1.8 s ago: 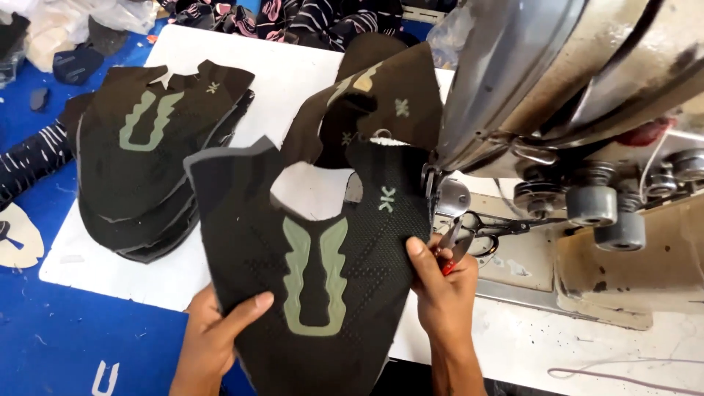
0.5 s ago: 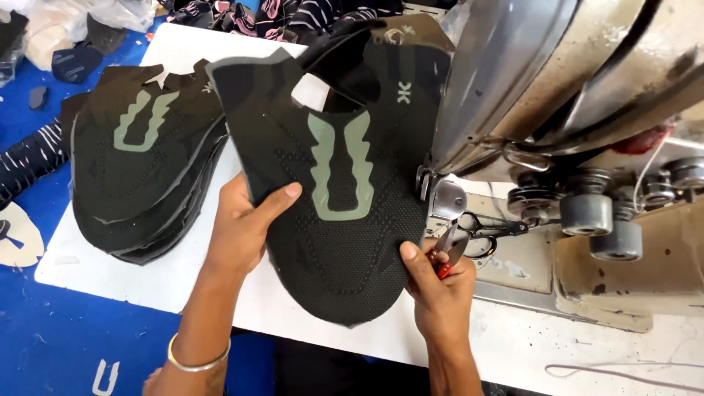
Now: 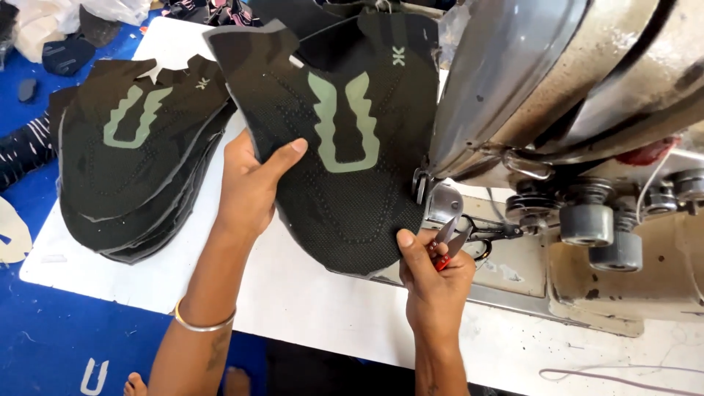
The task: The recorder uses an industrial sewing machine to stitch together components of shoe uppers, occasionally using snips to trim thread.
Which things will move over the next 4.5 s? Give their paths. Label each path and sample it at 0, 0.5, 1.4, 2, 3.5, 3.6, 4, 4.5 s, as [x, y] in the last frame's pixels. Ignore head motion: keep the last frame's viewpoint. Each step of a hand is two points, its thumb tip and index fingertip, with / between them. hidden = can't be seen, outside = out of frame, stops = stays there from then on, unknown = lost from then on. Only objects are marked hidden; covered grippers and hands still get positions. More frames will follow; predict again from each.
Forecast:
red-handled thread snips: [448, 244] [455, 241] [460, 237] [432, 308] [115, 273] [192, 294] [424, 299] [439, 298]
black shoe upper with green trim: [343, 123] [321, 115] [297, 244] [330, 218] [322, 231] [322, 231] [340, 231] [334, 224]
black shoe upper with green trim: [324, 17] [324, 17] [324, 17] [324, 17] hidden [162, 20] hidden hidden
left hand: [302, 145]/[304, 125] [289, 160]/[282, 132] [351, 302]/[374, 312] [289, 392]/[287, 378] unknown
right hand: [406, 235]/[406, 248] [411, 224]/[409, 239] [415, 225]/[416, 234] [413, 299]/[409, 296] [111, 287]/[148, 264] [175, 318]/[204, 282] [392, 296]/[408, 296] [401, 293]/[398, 302]

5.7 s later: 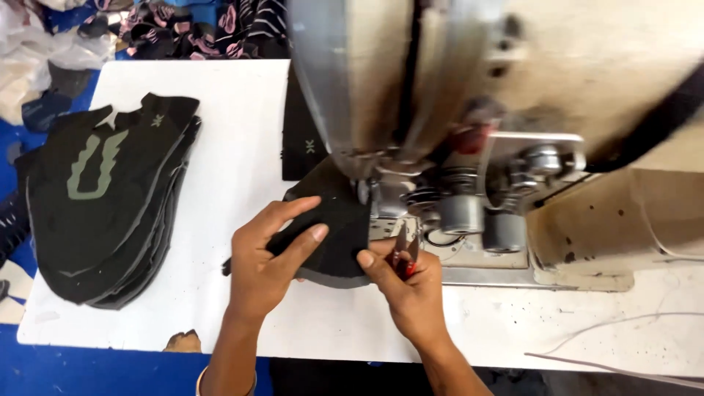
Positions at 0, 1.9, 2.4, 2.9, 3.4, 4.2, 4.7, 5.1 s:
red-handled thread snips: [405, 253] [445, 251] [431, 258] [414, 274] [422, 286] [433, 260] [431, 241] hidden
black shoe upper with green trim: [324, 220] [341, 145] stops
black shoe upper with green trim: [96, 165] [127, 155] [144, 159] [139, 290] [289, 351] [290, 328] [282, 289] [287, 256]
left hand: [325, 230]/[320, 200] [114, 157]/[72, 158] [127, 166]/[54, 161] [73, 343]/[51, 293] [246, 374]/[232, 329] [248, 350]/[228, 312] [238, 307]/[220, 272] [240, 274]/[228, 239]
right hand: [365, 255]/[363, 257] [419, 256]/[427, 256] [408, 260]/[415, 261] [389, 272]/[383, 267] [388, 281]/[389, 297] [396, 256]/[402, 284] [384, 243]/[386, 259] [430, 233]/[414, 235]

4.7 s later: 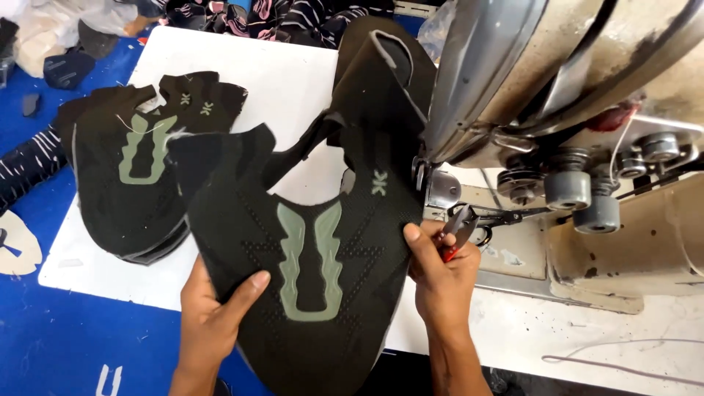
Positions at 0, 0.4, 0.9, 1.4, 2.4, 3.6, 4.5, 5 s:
red-handled thread snips: [458, 233] hidden hidden hidden hidden [464, 168] [450, 243] [441, 287]
black shoe upper with green trim: [309, 262] [321, 228] [398, 216] [430, 202] [436, 208] [468, 207] [468, 207] [371, 225]
left hand: [262, 275]/[246, 240] [268, 243]/[258, 209] [254, 233]/[234, 190] [264, 223]/[248, 180] [267, 226]/[249, 185] outside unknown
right hand: [411, 230]/[412, 246] [456, 226]/[439, 227] [427, 167]/[420, 157] [431, 133]/[437, 148] [435, 144]/[440, 164] [456, 138]/[449, 168] [475, 161]/[469, 154] [404, 280]/[402, 286]

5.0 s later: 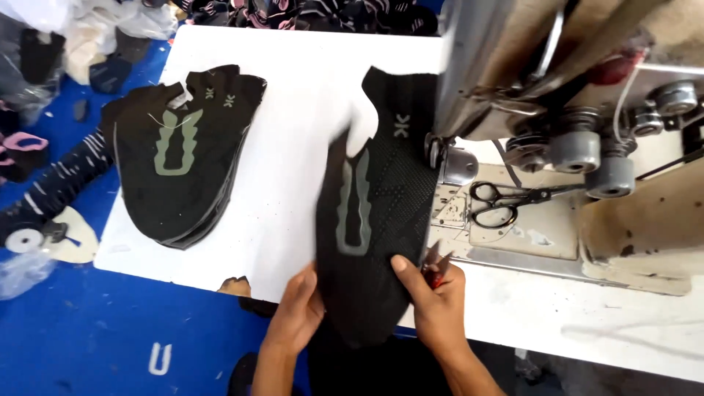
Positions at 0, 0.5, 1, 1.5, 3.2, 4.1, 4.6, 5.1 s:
red-handled thread snips: [436, 267] [434, 258] [442, 209] [447, 202] [457, 209] [451, 209] [455, 210] [465, 219]
black shoe upper with green trim: [354, 206] [309, 177] [285, 120] [291, 92] [301, 220] [301, 168] [327, 150] [363, 132]
left hand: [305, 269]/[323, 256] [280, 220]/[264, 163] [284, 164]/[285, 135] [295, 141]/[293, 114] unknown
right hand: [399, 262]/[397, 267] [397, 254]/[416, 273] [401, 202]/[414, 216] [408, 192]/[418, 217] [409, 209]/[424, 217] [408, 214]/[420, 222] [414, 202]/[418, 215] [427, 205]/[420, 218]

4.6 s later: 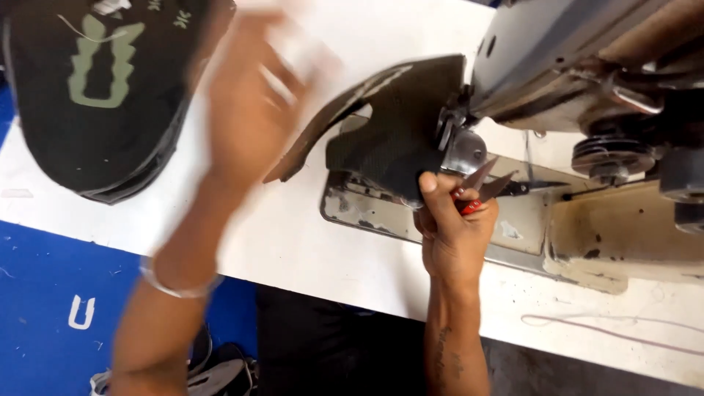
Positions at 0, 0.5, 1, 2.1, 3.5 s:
red-handled thread snips: [476, 191] [482, 201] [508, 167] [512, 156] [514, 156]
black shoe upper with green trim: [374, 99] [387, 78] [367, 91] stops
black shoe upper with green trim and loose thread: [103, 64] [103, 64] [127, 82] [135, 91] [135, 91]
left hand: [304, 71]/[280, 39] [57, 72]/[75, 50] [90, 85]/[26, 72] [421, 148]/[433, 135] [446, 159]/[441, 141]
right hand: [430, 177]/[432, 192] [442, 181]/[432, 194] [494, 146]/[482, 139] [496, 141]/[474, 132] [496, 144]/[472, 132]

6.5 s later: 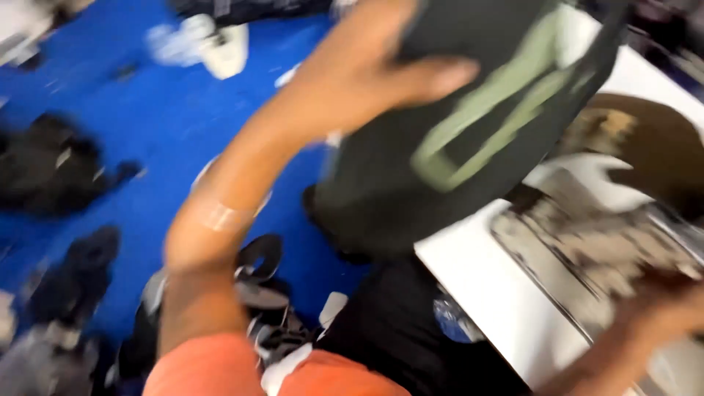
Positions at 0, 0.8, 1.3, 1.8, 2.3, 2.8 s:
red-handled thread snips: hidden [618, 339] [679, 318] [690, 302] hidden hidden
black shoe upper with green trim and loose thread: [495, 110] [465, 267] [490, 256] [523, 215] [507, 195] [504, 195]
left hand: [462, 86]/[461, 47] [408, 250]/[415, 225] [417, 238]/[423, 203] [447, 193]/[453, 173] [445, 171]/[450, 142] [446, 174]/[448, 137]
right hand: outside [587, 302]/[573, 307] [636, 269]/[624, 297] [644, 259]/[630, 266] [661, 246]/[654, 246] [662, 213]/[667, 205]

